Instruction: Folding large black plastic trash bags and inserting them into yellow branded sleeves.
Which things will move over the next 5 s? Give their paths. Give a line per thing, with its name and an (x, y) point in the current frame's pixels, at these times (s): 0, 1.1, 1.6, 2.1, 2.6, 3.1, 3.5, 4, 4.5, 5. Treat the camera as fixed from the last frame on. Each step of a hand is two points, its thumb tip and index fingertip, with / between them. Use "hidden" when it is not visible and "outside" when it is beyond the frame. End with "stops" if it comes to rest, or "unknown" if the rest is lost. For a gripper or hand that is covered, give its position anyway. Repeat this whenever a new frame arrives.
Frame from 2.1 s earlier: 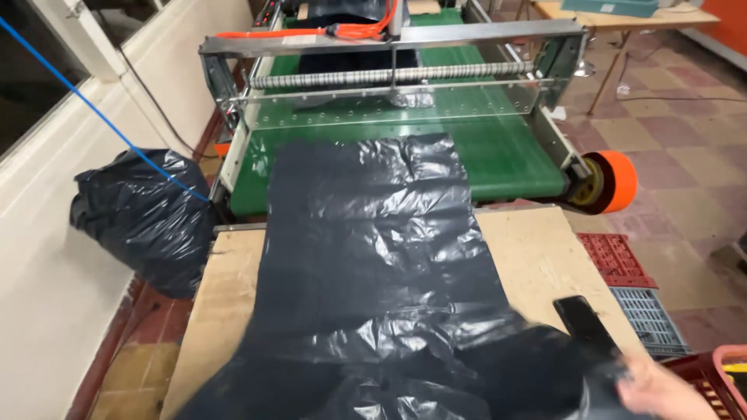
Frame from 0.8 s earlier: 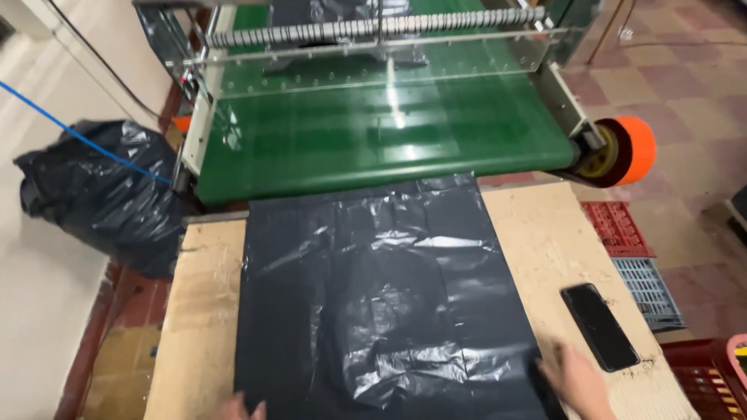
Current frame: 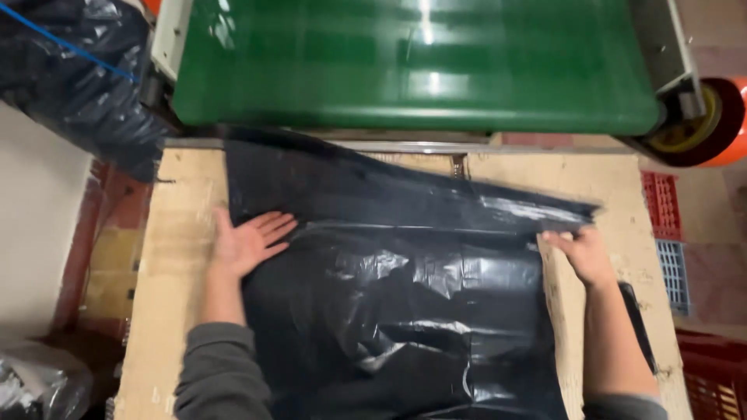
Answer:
black plastic trash bag: (397, 297) (368, 348) (383, 361) (395, 338) (439, 339) (443, 356) (437, 415) (426, 338) (423, 371) (425, 391)
left hand: (216, 203)/(281, 212) (232, 417)/(228, 407) (375, 345)/(362, 304) (291, 402)/(292, 381) (368, 307)/(369, 335) (377, 335)/(361, 328) outside outside outside outside
right hand: (542, 231)/(543, 215) (536, 404)/(534, 383) (402, 351)/(418, 310) (350, 418)/(362, 369) (447, 398)/(425, 397) outside (477, 354)/(476, 344) (459, 328)/(462, 318) (471, 352)/(473, 340) (484, 377)/(478, 349)

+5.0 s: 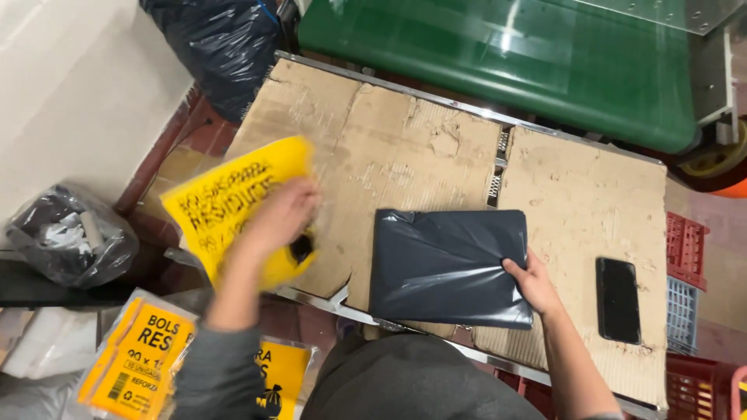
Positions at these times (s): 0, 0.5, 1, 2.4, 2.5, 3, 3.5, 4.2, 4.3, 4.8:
black plastic trash bag: (449, 267) (501, 302) (442, 293) (382, 273) (391, 283) (462, 341) outside hidden hidden hidden
yellow branded sleeve: (243, 212) (361, 138) (342, 149) (330, 175) (358, 205) (482, 292) outside hidden hidden hidden
black plastic trash bag: hidden hidden hidden (435, 60) (435, 60) (435, 60) (435, 60) (431, 173) (421, 167) (412, 132)
left hand: (315, 200)/(316, 197) (386, 234)/(386, 215) (375, 216)/(371, 207) (320, 272)/(329, 250) (331, 293)/(344, 274) (391, 356)/(400, 357) (434, 318)/(438, 315) (420, 320)/(421, 318) (434, 332)/(437, 329) (498, 234)/(501, 217)
right hand: (504, 262)/(503, 245) (565, 317)/(566, 303) (501, 298)/(501, 284) (421, 222)/(426, 227) (439, 260)/(442, 261) (481, 376)/(494, 305) outside (566, 204)/(578, 207) (552, 195)/(555, 202) (561, 156)/(550, 161)

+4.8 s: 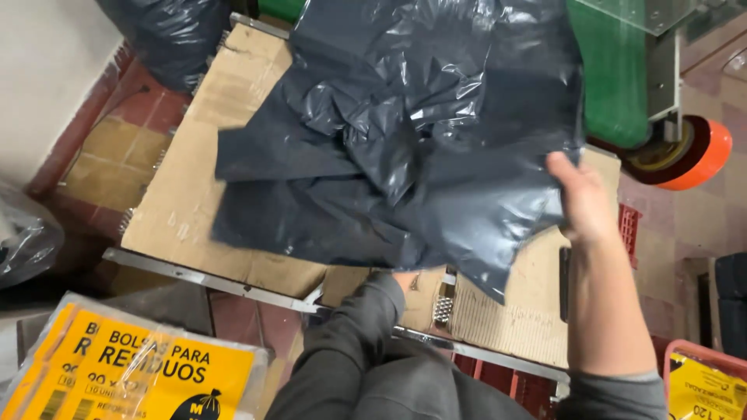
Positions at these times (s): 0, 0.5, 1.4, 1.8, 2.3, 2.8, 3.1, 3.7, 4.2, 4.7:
black plastic trash bag: (409, 140) (374, 184) (430, 176) (440, 169) (434, 183) (425, 191) (402, 180) (264, 267) (122, 329) (183, 252)
stack of yellow branded sleeves: (140, 367) (140, 367) (140, 367) (140, 367) (140, 367) (140, 367) (140, 367) (140, 367) outside (88, 412)
left hand: (471, 229)/(475, 212) (172, 280)/(178, 266) (399, 170)/(389, 156) (399, 259)/(404, 252) (431, 271)/(413, 258) (405, 263)/(410, 250) (317, 255)/(311, 241) (260, 368)/(272, 378) outside (214, 416)/outside
right hand: (544, 158)/(532, 162) (514, 277)/(519, 287) (530, 78)/(521, 57) (507, 108)/(496, 82) (482, 108)/(467, 78) (401, 224)/(379, 196) (366, 296)/(351, 280) (363, 240)/(373, 237) (238, 332)/(222, 319) (273, 345)/(256, 333)

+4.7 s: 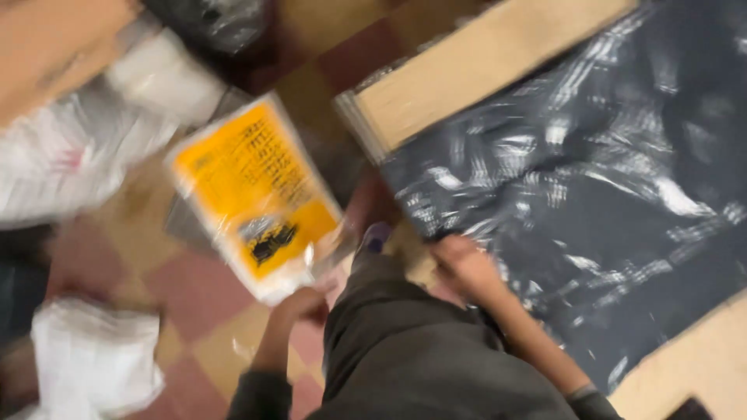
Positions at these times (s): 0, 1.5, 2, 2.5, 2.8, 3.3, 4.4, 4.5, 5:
black plastic trash bag: (584, 187) outside (730, 174) (585, 225) (627, 218) (656, 236) (637, 254) (626, 252) (606, 268)
left hand: (331, 271)/(329, 295) outside (587, 104)/(571, 96) unknown
right hand: (439, 269)/(433, 249) outside (745, 357)/(722, 356) (641, 409)/(645, 415) outside outside (727, 405)/(746, 400) (697, 405)/(711, 397) (671, 296)/(719, 289)

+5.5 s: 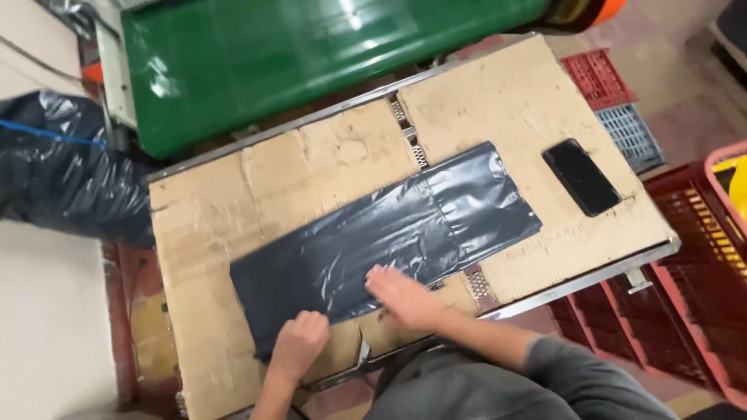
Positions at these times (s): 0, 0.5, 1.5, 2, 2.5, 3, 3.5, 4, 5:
black plastic trash bag: (388, 245) (451, 241) (554, 164) (543, 88) stops
black plastic trash bag: outside outside outside (325, 120) (322, 141) (334, 170) (339, 239) (356, 273) (359, 229)
left hand: (333, 342)/(325, 328) (373, 246)/(386, 258) (463, 217)/(449, 200) (334, 307)/(330, 303) (368, 319)/(374, 315) (336, 301)/(381, 282) outside/(239, 401) outside/(116, 408) unknown
right hand: (391, 317)/(375, 281) (466, 289)/(451, 292) (635, 158)/(634, 153) (496, 140)/(486, 150) (445, 154)/(446, 148) (461, 179)/(446, 171) (532, 283)/(523, 280) (631, 222)/(602, 201) (515, 247)/(528, 232)

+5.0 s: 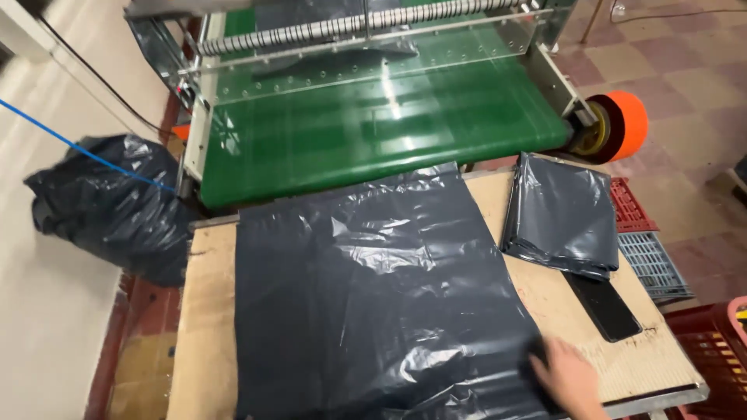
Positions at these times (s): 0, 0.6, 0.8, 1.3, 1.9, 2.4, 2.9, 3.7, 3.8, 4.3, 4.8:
black plastic trash bag: (379, 303) (370, 272) (384, 268) (397, 320) (365, 319) (361, 307) (376, 319) (402, 353) (415, 354) (434, 333) (448, 325)
right hand: (530, 355)/(544, 342) (457, 185)/(467, 187) (468, 185)/(466, 178) (509, 226)/(493, 222) (511, 263)/(504, 252) (464, 346)/(467, 303) (386, 310)/(396, 276) outside (403, 415)/outside (449, 418)/(442, 419) (472, 300)/(479, 294)

